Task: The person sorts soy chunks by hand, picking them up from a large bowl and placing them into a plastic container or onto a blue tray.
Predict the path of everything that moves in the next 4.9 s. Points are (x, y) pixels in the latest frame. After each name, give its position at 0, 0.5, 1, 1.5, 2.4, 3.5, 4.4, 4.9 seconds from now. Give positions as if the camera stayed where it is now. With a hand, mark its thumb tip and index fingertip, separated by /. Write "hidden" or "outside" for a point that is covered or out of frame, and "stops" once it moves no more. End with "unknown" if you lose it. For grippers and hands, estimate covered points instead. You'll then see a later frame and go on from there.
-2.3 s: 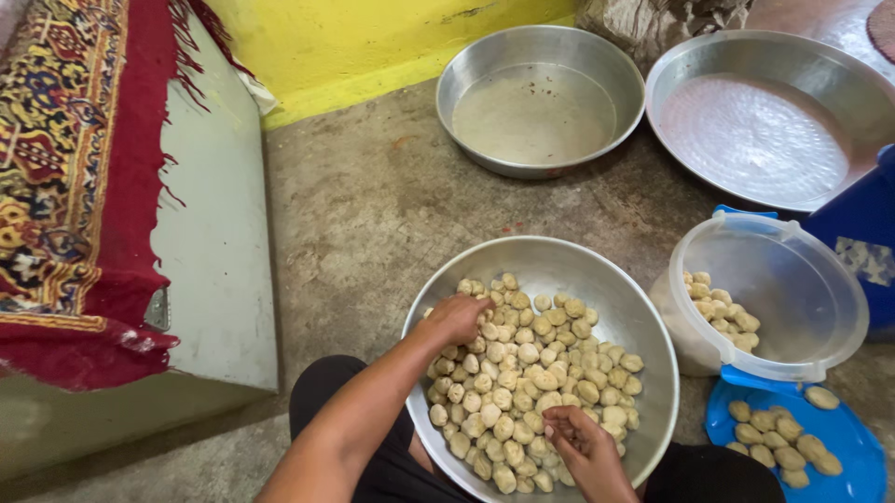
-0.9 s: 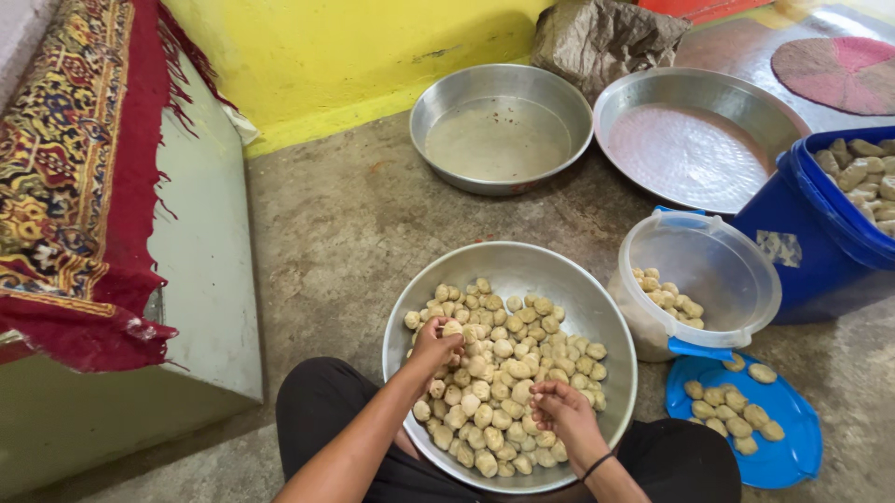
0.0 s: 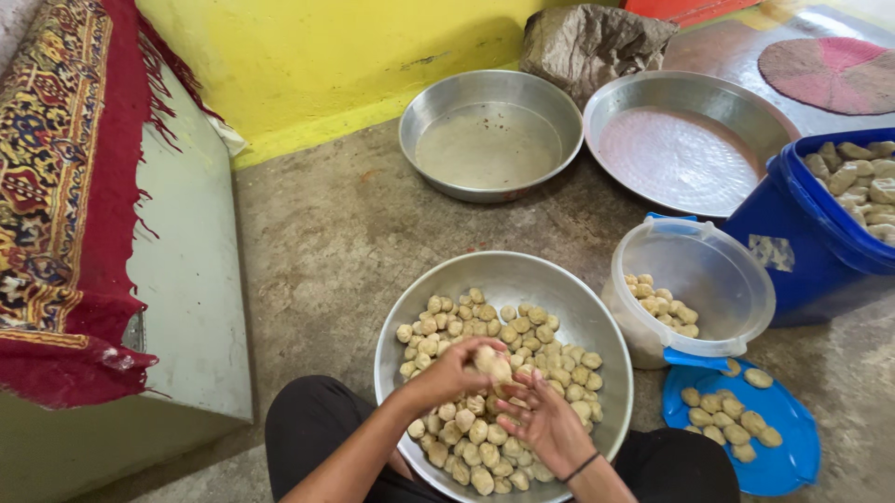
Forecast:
beige soy chunk: (487, 361) (684, 292) hidden hidden hidden hidden hidden hidden
beige soy chunk: hidden (452, 368) (487, 409) hidden hidden hidden hidden hidden
beige soy chunk: hidden hidden hidden hidden (439, 357) (463, 363) (541, 397) (670, 308)
left hand: (490, 385)/(503, 350) (454, 364)/(462, 341) (473, 352)/(486, 345) (430, 384)/(442, 356) (441, 368)/(439, 350) (463, 374)/(464, 356) (481, 352)/(486, 339) (459, 362)/(478, 339)
right hand: (538, 375)/(513, 380) (667, 294)/(675, 281) (510, 390)/(495, 396) (492, 419)/(492, 413) (462, 390)/(462, 373) (547, 407)/(543, 396) (547, 374)/(534, 376) (657, 305)/(667, 290)

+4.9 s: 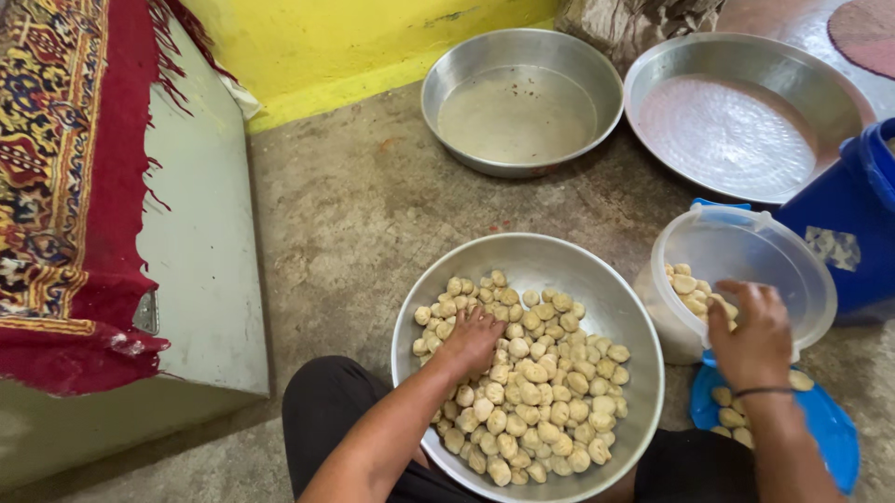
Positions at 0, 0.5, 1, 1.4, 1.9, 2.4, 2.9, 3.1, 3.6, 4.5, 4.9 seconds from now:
handful of soy chunks: hidden hidden (440, 304) (432, 319) (432, 316) (455, 323) (459, 326) (422, 333) hidden hidden hidden
beige soy chunk: hidden hidden hidden hidden hidden (519, 347) (671, 281) hidden hidden hidden hidden
left hand: (481, 347)/(502, 323) (467, 354)/(474, 326) (453, 317)/(448, 299) (430, 299)/(439, 304) (430, 305)/(439, 300) (467, 323)/(466, 312) (470, 308)/(472, 309) (440, 314)/(437, 320) (450, 377)/(459, 356) (448, 394)/(456, 370) (479, 372)/(486, 372)
right hand: (709, 304)/(721, 287) (499, 365)/(488, 335) (485, 368)/(480, 342) (485, 368)/(486, 343) (487, 352)/(500, 347) (527, 361)/(517, 326) (658, 276)/(653, 260) (707, 279)/(715, 261) (467, 369)/(470, 344) (466, 390)/(460, 366) (546, 370)/(532, 356)

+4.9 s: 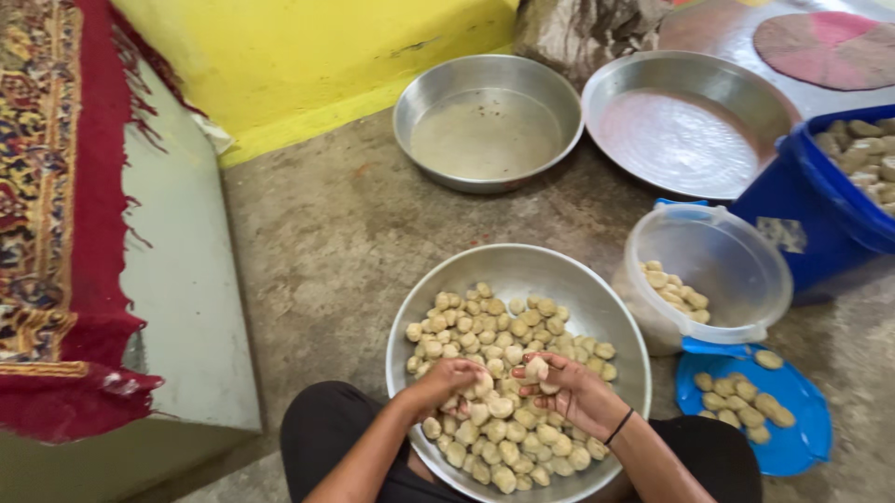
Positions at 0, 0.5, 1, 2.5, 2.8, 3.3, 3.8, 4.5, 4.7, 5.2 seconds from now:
handful of soy chunks: (536, 369) (649, 316) hidden hidden hidden hidden hidden hidden hidden hidden
handful of soy chunks: (480, 381) (487, 381) (511, 391) (545, 406) (672, 291) hidden hidden hidden hidden hidden
beige soy chunk: hidden hidden hidden hidden hidden hidden (424, 337) (490, 355) (544, 325) (696, 301)
left hand: (479, 382)/(486, 381) (483, 355)/(502, 361) (522, 370)/(526, 360) (525, 364)/(526, 352) (451, 358)/(435, 336) (450, 357)/(449, 334) (430, 340)/(431, 321) (460, 323)/(461, 307) (438, 334)/(428, 306) (439, 353)/(432, 317)
right hand: (544, 373)/(529, 360) (662, 301)/(650, 294) (579, 332)/(562, 341) (555, 371)/(540, 375) (656, 298)/(666, 278) (575, 371)/(569, 353) (480, 370)/(464, 356) (488, 328)/(478, 333) (545, 295)/(536, 297) (684, 295)/(685, 280)

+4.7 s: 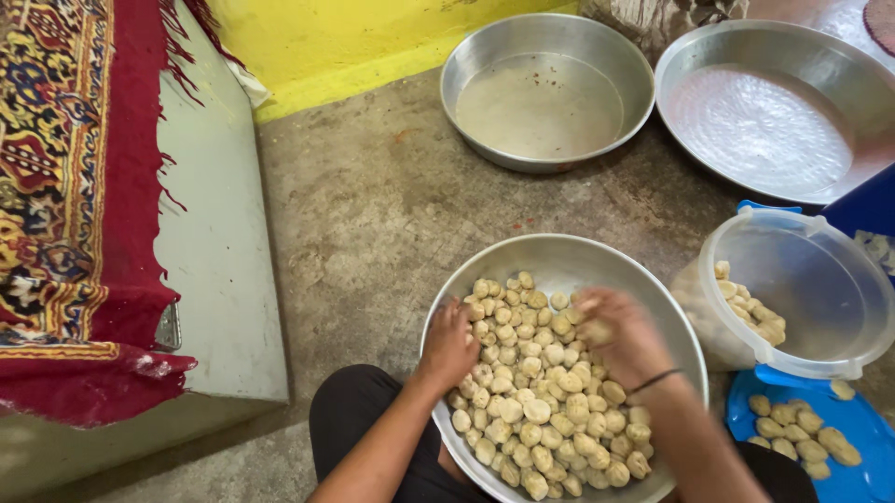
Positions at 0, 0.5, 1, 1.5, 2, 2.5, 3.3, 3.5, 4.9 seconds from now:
beige soy chunk: (594, 331) (787, 328) hidden hidden hidden hidden hidden hidden hidden
handful of soy chunks: hidden hidden hidden (462, 319) (476, 336) (517, 371) (559, 397) (572, 405) hidden
handful of soy chunks: hidden hidden hidden hidden (530, 327) (606, 372) (771, 322) hidden hidden
left hand: (474, 327)/(465, 295) (471, 344)/(467, 305) (477, 353)/(464, 327) (480, 330)/(466, 312) (476, 339)/(486, 308) (510, 347)/(532, 340) (569, 379)/(580, 366) (575, 379)/(598, 375) (564, 399)/(564, 388)
right hand: (600, 298)/(588, 298) (772, 319)/(776, 302) (517, 345)/(515, 329) (508, 342)/(498, 320) (530, 331)/(530, 314) (621, 355)/(594, 348) (745, 321)/(746, 298) (634, 364)/(605, 363) (611, 411)/(601, 394)

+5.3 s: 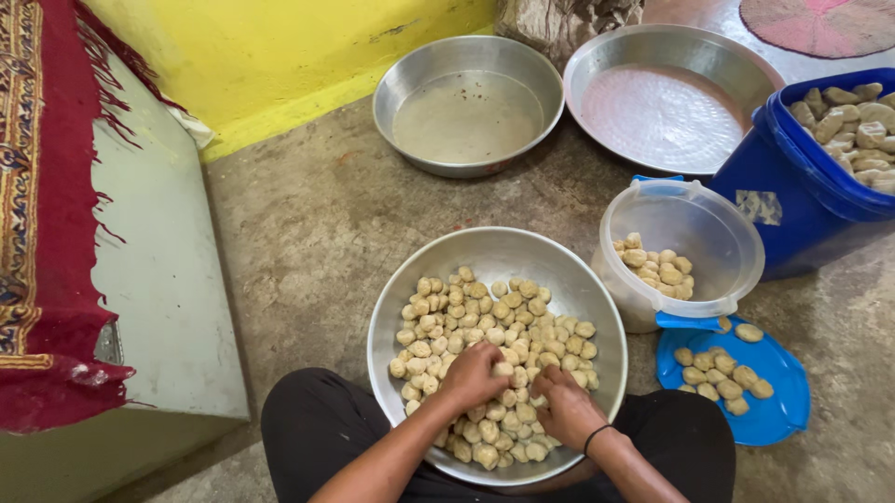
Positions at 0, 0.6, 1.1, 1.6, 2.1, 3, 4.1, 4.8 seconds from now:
handful of soy chunks: (502, 369) (482, 367) (513, 363) (629, 291) hidden hidden hidden hidden
left hand: (504, 382)/(500, 364) (487, 343)/(498, 350) (514, 348)/(523, 341) (463, 338)/(455, 326) (440, 344)/(427, 320) (434, 332)/(440, 318) (437, 339)/(421, 312) (435, 331)/(425, 322)
right hand: (542, 411)/(535, 395) (581, 338)/(583, 313) (636, 318)/(618, 316) (642, 288)/(628, 282) (580, 332)/(578, 322) (524, 406)/(518, 391) (613, 303)/(610, 291) (534, 374)/(525, 354)

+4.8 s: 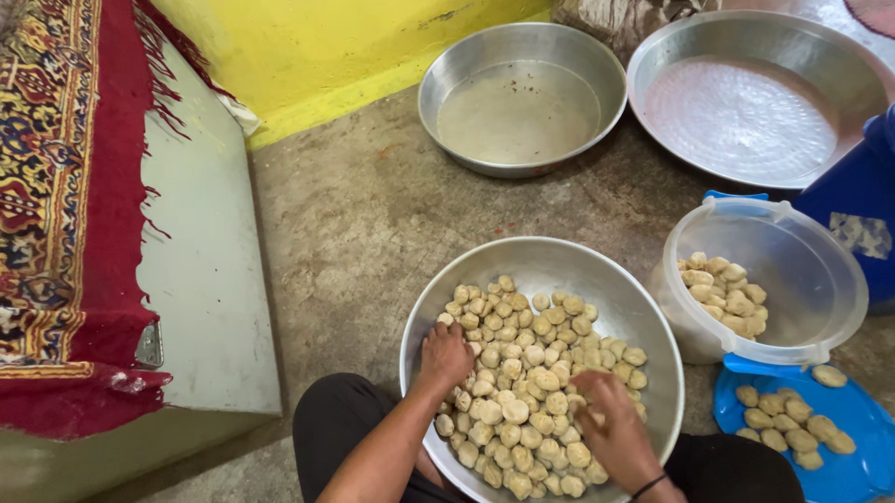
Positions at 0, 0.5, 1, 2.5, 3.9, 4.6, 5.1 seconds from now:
handful of soy chunks: hidden hidden hidden (537, 393) (482, 380) hidden hidden
beige soy chunk: hidden hidden hidden hidden hidden (586, 432) (568, 439)
left hand: (466, 343)/(456, 332) (470, 356)/(458, 341) (489, 339)/(465, 328) (542, 384)/(550, 375) (483, 380)/(486, 368) (463, 334)/(433, 325) (477, 327)/(445, 326)
right hand: (573, 407)/(564, 383) (565, 420)/(563, 398) (567, 428)/(565, 411) (594, 401)/(584, 401) (762, 304)/(776, 290) (581, 409)/(572, 409) (563, 416)/(554, 419)

